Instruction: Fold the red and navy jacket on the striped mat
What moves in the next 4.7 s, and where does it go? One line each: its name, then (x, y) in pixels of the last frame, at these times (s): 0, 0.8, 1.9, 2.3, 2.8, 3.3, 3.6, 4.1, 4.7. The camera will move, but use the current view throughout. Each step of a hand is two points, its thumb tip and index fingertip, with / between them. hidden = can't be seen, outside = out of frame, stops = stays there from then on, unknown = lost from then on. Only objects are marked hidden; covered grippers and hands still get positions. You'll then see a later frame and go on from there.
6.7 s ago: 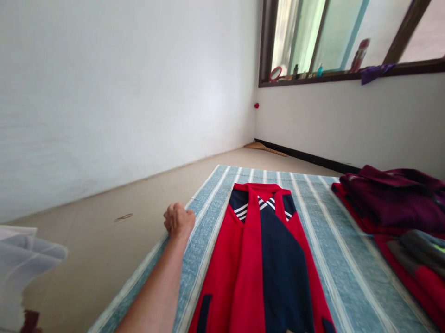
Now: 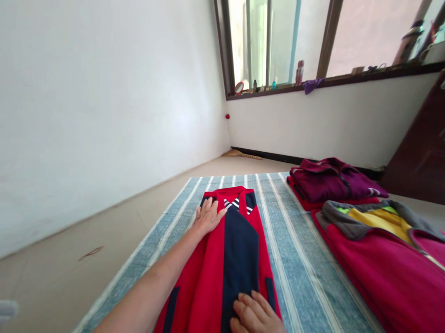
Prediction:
red and navy jacket: (224, 282) (224, 282) (224, 282) (235, 287) (236, 288) (235, 289) (236, 290) stops
left hand: (224, 208)/(218, 202) (236, 290)/(229, 261) outside outside outside outside outside outside outside
right hand: (232, 329)/(231, 323) outside outside outside outside outside outside outside outside

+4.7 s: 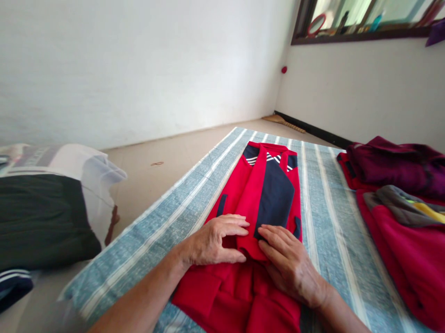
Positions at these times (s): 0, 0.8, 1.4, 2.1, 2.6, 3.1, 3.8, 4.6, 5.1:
left hand: (243, 265)/(250, 235) (240, 235)/(248, 234) (240, 233)/(247, 238) (239, 232)/(247, 239) (238, 234)/(247, 241) (247, 258)/(248, 242) (243, 246)/(247, 240) (252, 238)/(256, 232) (264, 217)/(270, 210)
right hand: (269, 255)/(256, 247) (269, 251)/(259, 243) (273, 246)/(260, 241) (271, 245)/(258, 242) (270, 250)/(257, 245) (261, 263)/(256, 246) (261, 255)/(256, 246) (266, 245)/(257, 242) (270, 245)/(260, 247)

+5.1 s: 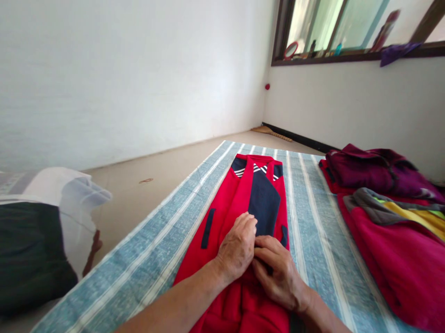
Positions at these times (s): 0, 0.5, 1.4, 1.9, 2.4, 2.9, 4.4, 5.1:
left hand: (252, 230)/(259, 222) (256, 236)/(259, 225) (262, 245)/(265, 227) (260, 244)/(263, 225) stops
right hand: (258, 258)/(248, 262) (266, 245)/(259, 242) (251, 258)/(246, 239) (251, 257)/(246, 238) (250, 257)/(246, 238) (251, 262)/(248, 238) (256, 268)/(249, 233) (256, 268)/(249, 232)

